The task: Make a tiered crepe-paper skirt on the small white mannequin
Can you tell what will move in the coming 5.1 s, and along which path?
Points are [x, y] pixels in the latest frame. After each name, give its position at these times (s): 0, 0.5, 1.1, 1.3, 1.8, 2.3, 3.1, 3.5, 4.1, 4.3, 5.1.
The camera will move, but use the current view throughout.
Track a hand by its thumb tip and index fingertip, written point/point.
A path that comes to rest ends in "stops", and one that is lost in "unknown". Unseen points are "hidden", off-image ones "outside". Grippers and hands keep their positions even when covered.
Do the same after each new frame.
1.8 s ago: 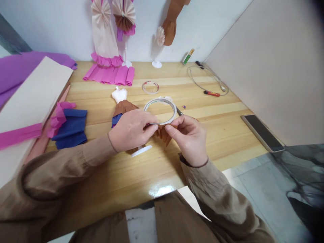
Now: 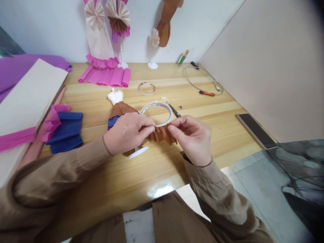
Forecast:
right hand: [167, 125]/[171, 128] [171, 127]/[172, 126] [170, 127]/[171, 134] [171, 125]/[171, 130] [169, 126]/[171, 131] [167, 134]/[170, 140] [164, 133]/[165, 139] [164, 135]/[163, 140] [168, 132]/[171, 133] [165, 130]/[169, 136] [164, 128]/[169, 136]

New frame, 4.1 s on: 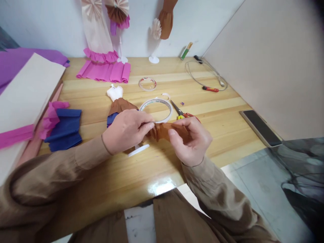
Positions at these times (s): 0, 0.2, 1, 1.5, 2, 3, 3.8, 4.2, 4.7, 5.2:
white double-sided tape roll: [155, 111] [156, 111] [157, 111] [156, 111] [157, 111] [161, 114] [160, 112] [161, 113] stops
pleated brown crepe-paper strip: [164, 132] [162, 132] [162, 132] [162, 133] [162, 133] [164, 136] [165, 135] [165, 135] [169, 137] [170, 136]
left hand: [151, 124]/[148, 132] [151, 124]/[148, 131] [152, 126]/[145, 135] [151, 124]/[149, 132] [151, 125]/[149, 132] [155, 126]/[149, 136] [154, 125]/[147, 136] [154, 126]/[146, 137] [157, 126]/[150, 139] [154, 127]/[148, 136]
right hand: [170, 130]/[172, 131] [167, 127]/[171, 133] [165, 125]/[171, 133] [167, 128]/[167, 130] [167, 127]/[168, 130] [171, 127]/[175, 132] [172, 128]/[174, 132] [171, 125]/[177, 131] [172, 126]/[179, 128] [178, 121]/[181, 131]

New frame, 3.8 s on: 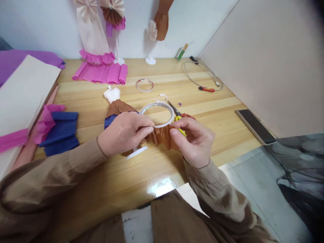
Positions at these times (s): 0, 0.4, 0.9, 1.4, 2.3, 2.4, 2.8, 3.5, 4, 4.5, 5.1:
white double-sided tape roll: [157, 114] [158, 115] [159, 116] [159, 116] [159, 116] [159, 116] [161, 118] [174, 120] [182, 120] [178, 123] [206, 109]
left hand: [151, 127]/[145, 138] [151, 128]/[144, 139] [154, 128]/[148, 141] [152, 129]/[146, 138] [153, 129]/[146, 138] [153, 129]/[146, 139] [156, 132]/[153, 144] [150, 132]/[175, 119] [138, 111]/[147, 114] [148, 129]/[146, 136] [144, 126]/[147, 130]
right hand: [170, 129]/[171, 133] [169, 127]/[174, 133] [169, 128]/[176, 130] [175, 123]/[178, 132] [173, 129]/[172, 132] [174, 128]/[173, 131] [169, 127]/[179, 128] [191, 117]/[183, 122] [203, 120]/[194, 125] [204, 120]/[195, 128] [223, 127]/[213, 124]

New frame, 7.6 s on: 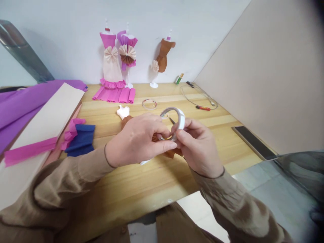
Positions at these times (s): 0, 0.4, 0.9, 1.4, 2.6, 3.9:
white double-sided tape roll: [172, 124] [179, 126] [166, 104] [163, 105] [162, 104] [164, 102]
red and yellow handled scissors: [173, 122] [179, 128] [183, 133] [183, 136] [191, 130] [212, 140]
pleated brown crepe-paper strip: [171, 152] [167, 158] [167, 141] [168, 142] [169, 139] [169, 142]
left hand: [173, 141]/[164, 145] [172, 142]/[164, 151] [166, 126]/[151, 134] [161, 125]/[160, 120] [168, 124]/[157, 133] [178, 126]/[157, 131]
right hand: [174, 130]/[177, 135] [176, 141]/[171, 137] [187, 133]/[186, 130] [185, 137]/[183, 132] [168, 133]/[185, 120] [196, 154]/[215, 148]

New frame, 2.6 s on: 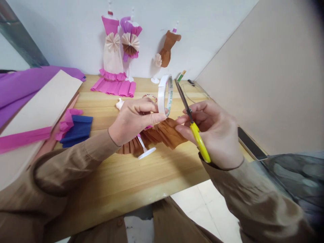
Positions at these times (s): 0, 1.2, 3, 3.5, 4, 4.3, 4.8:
white double-sided tape roll: [165, 96] [166, 95] [143, 83] [112, 98] [121, 91] [141, 95] [167, 121]
red and yellow handled scissors: [193, 124] [212, 136] hidden [186, 137] [181, 150] [172, 145] [177, 146]
pleated brown crepe-paper strip: [169, 133] [169, 136] [160, 139] stops
left hand: [171, 117]/[158, 126] [182, 119]/[158, 124] [150, 89]/[145, 100] [110, 105]/[105, 106] [117, 101]/[110, 104] [139, 105]/[136, 106] [153, 127]/[149, 132]
right hand: [170, 127]/[188, 114] [196, 149]/[214, 144] unknown

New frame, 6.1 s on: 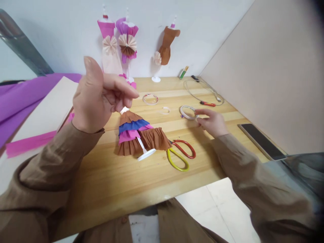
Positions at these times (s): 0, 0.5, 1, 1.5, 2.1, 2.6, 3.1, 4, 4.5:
red and yellow handled scissors: [175, 148] [172, 146] [180, 148] [194, 137] [187, 138] stops
pleated brown crepe-paper strip: [156, 139] [156, 139] [156, 139] [156, 139] [160, 134] [169, 139] [158, 145] [159, 144] [154, 148]
left hand: [91, 33]/[136, 95] [142, 126]/[143, 125] [158, 132]/[157, 130] [146, 127]/[148, 125] [137, 130]/[145, 125] [136, 127]/[144, 125] [142, 122]/[141, 126] [140, 123]/[144, 125] [138, 123]/[141, 128]
right hand: [193, 119]/[193, 114] [179, 140]/[180, 143] [190, 145]/[196, 149] [200, 136]/[207, 138] [171, 136]/[169, 129] [184, 143]/[175, 141] [176, 180]/[165, 185] [190, 171]/[182, 180] [181, 180]/[172, 189]

